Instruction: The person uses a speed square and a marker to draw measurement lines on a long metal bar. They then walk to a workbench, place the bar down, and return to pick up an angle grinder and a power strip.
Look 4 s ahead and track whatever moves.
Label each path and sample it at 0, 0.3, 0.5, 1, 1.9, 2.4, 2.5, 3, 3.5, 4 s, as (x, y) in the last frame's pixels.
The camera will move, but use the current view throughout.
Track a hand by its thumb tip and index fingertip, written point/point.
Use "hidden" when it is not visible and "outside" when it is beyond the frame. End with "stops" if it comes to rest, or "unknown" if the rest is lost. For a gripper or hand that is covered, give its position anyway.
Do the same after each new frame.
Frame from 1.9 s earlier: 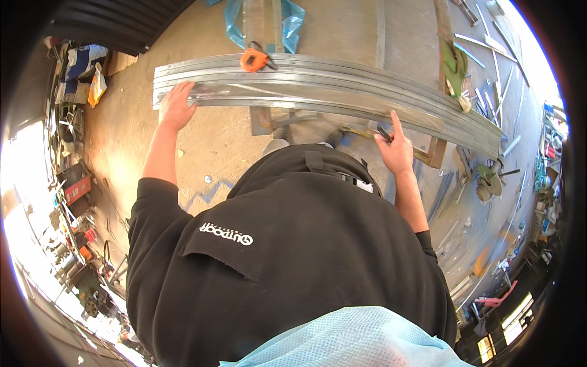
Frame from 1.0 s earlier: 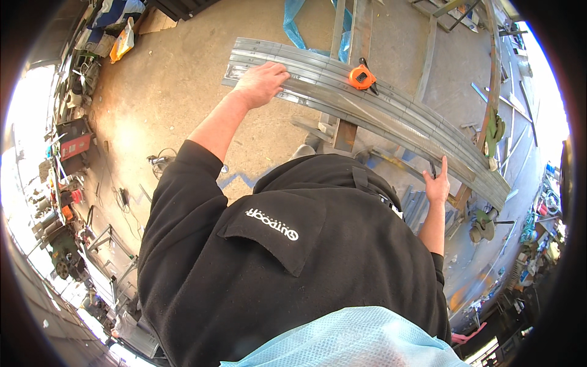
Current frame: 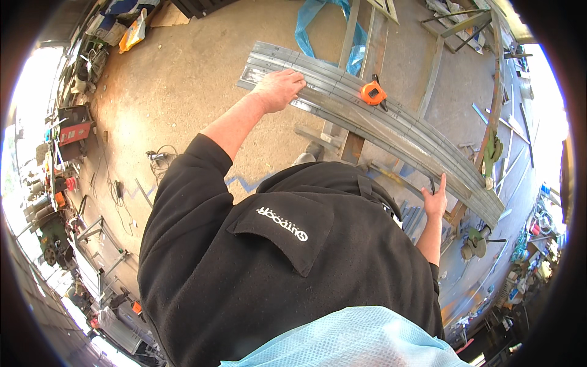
metal speed square: (385, 7) (385, 7) (385, 7) (385, 7) outside (460, 71) (476, 126) (474, 184) (473, 189) (473, 183)
black marker: (432, 185) (431, 185) (431, 185) (404, 221) (363, 271) (428, 207) (434, 190) (457, 187) (449, 187) (459, 220)
left hand: (294, 97)/(303, 84) (294, 97)/(302, 83) (294, 97)/(302, 83) (237, 61)/(231, 51) (369, 11)/(369, 10) (413, 57)/(416, 51) (420, 110)/(429, 100) (409, 171)/(417, 157) (430, 181)/(433, 181) (431, 175)/(434, 175)
right hand: (423, 190)/(445, 173) (423, 190)/(445, 173) (422, 189)/(445, 172) (396, 223)/(405, 216) (355, 266)/(355, 267) (423, 200)/(420, 197) (430, 184)/(423, 178) (447, 184)/(444, 185) (443, 187)/(440, 187) (455, 215)/(449, 214)

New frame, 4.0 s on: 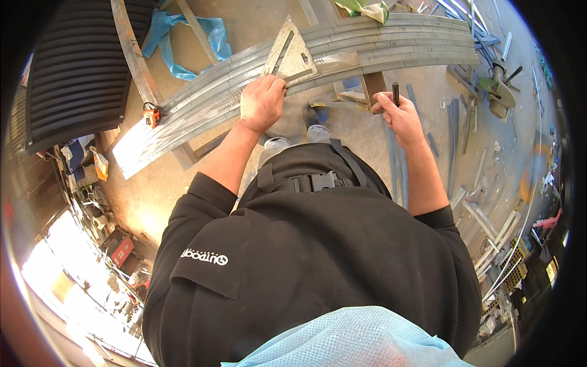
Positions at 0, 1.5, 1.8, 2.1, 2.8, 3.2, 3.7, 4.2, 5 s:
black marker: (395, 95) (389, 89) (387, 88) (386, 89) (383, 88) (382, 84) (350, 71) (343, 80) (342, 82)
right hand: (378, 95)/(375, 99) (391, 75)/(371, 85) (382, 78)/(370, 83) (381, 80)/(373, 84) (377, 80)/(370, 84) (373, 76)/(366, 81) (334, 69)/(335, 65) (329, 74)/(330, 67) (328, 76)/(329, 71)

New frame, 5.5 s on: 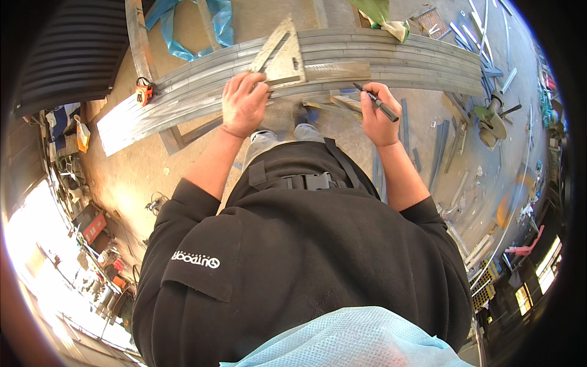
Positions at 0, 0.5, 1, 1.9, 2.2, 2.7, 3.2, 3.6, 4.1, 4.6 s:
metal speed square: (282, 59) (251, 67) (254, 65) (256, 65) (256, 64) (257, 66) (259, 66) (259, 67) (236, 69) (211, 80)
black marker: (379, 103) (366, 102) (359, 102) (348, 100) (328, 93) (302, 92) (300, 94) (300, 98) (329, 97) (309, 103)
left hand: (266, 94)/(266, 90) (235, 101)/(235, 95) (239, 98)/(237, 94) (240, 97)/(239, 93) (240, 98)/(239, 94) (242, 98)/(240, 95) (243, 98)/(242, 94) (244, 98)/(243, 94) (224, 104)/(220, 100) (201, 114)/(197, 111)
right hand: (364, 93)/(366, 88) (351, 94)/(352, 89) (344, 94)/(345, 89) (330, 95)/(330, 88) (309, 88)/(309, 83) (290, 87)/(288, 79) (289, 88)/(286, 80) (287, 92)/(284, 84) (314, 92)/(313, 85) (293, 98)/(291, 91)

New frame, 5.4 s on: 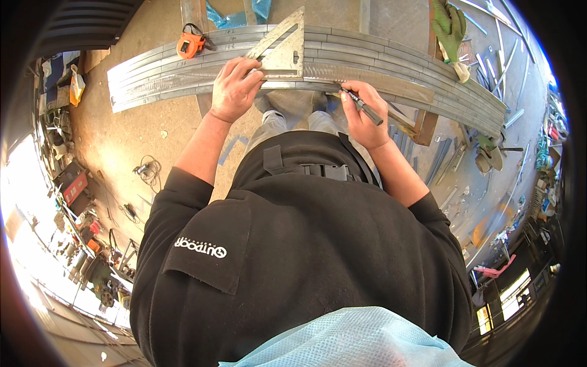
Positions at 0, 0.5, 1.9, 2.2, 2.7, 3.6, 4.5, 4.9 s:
metal speed square: (283, 51) (285, 51) (287, 52) (287, 52) (261, 53) (236, 52) stops
black marker: (360, 105) (330, 93) (321, 97) (338, 93) (355, 106) (322, 116) (298, 105) (294, 103)
left hand: (260, 82)/(259, 77) (261, 82)/(262, 77) (263, 81)/(263, 77) (263, 82)/(264, 77) (238, 85)/(237, 82) (217, 82)/(215, 79) stops
right hand: (344, 96)/(345, 87) (319, 84)/(317, 74) (313, 87)/(310, 75) (325, 84)/(326, 75) (341, 95)/(342, 86) (310, 106)/(311, 96) (285, 97)/(283, 86) (280, 95)/(277, 84)

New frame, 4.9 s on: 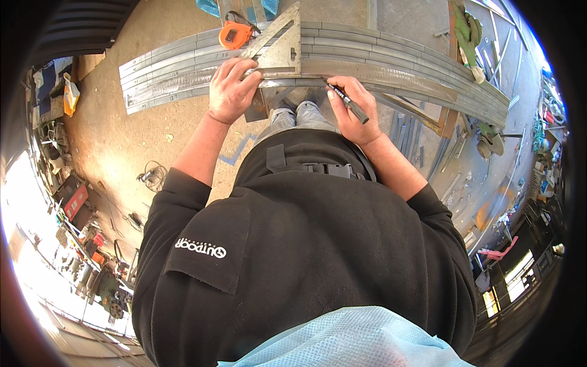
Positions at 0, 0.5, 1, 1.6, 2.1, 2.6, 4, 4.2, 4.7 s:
metal speed square: (281, 48) (282, 48) (281, 48) (281, 48) (280, 49) (255, 56) (188, 99) (218, 74) (232, 53)
black marker: (348, 102) (330, 95) (325, 94) (321, 95) (335, 93) (366, 96) outside (321, 13) (361, 112)
orange tape measure: (235, 35) (235, 35) (235, 35) (235, 35) (235, 35) (235, 35) outside outside outside
left hand: (257, 80)/(257, 77) (257, 79)/(258, 77) (258, 80)/(258, 77) (258, 79)/(258, 76) (257, 81)/(257, 76) (235, 98)/(237, 94) (180, 132)/(177, 130) (203, 110)/(201, 106) (216, 85)/(216, 81)
right hand: (333, 93)/(332, 83) (317, 87)/(315, 77) (313, 86)/(311, 74) (309, 85)/(308, 74) (320, 84)/(319, 74) (350, 85)/(352, 72) outside (288, 8)/outside (340, 101)/(359, 89)

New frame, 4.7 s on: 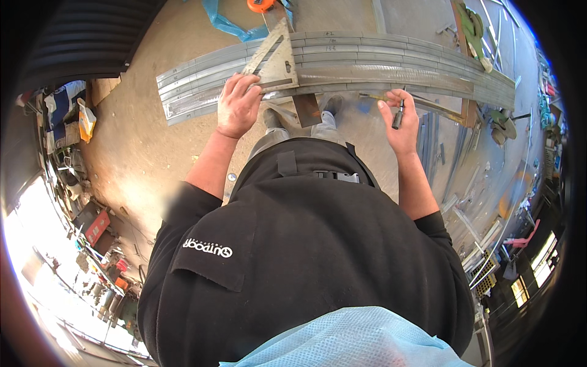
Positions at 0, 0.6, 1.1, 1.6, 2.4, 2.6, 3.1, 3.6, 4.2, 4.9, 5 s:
metal speed square: (274, 63) (276, 61) (277, 60) (276, 62) (278, 62) (278, 62) (279, 62) (274, 66) (227, 76) (232, 70) (231, 70)
black marker: (399, 112) (385, 108) (370, 98) (329, 91) (323, 96) (321, 96) (321, 94) (347, 100) (336, 112) (329, 122) (329, 122)
left hand: (260, 95)/(260, 91) (258, 94)/(259, 89) (258, 95)/(259, 90) (259, 94)/(259, 91) (261, 94)/(260, 92) (262, 94)/(261, 92) (262, 94)/(261, 92) (255, 100)/(254, 97) (214, 106)/(213, 104) (218, 102)/(216, 99) (218, 102)/(216, 99)
right hand: (379, 103)/(393, 91) (364, 104)/(377, 89) (358, 83)/(346, 78) (314, 85)/(312, 76) (309, 89)/(308, 79) (309, 88)/(307, 78) (308, 88)/(307, 81) (332, 91)/(332, 83) (321, 106)/(320, 97) (313, 114)/(313, 105) (312, 113)/(313, 104)

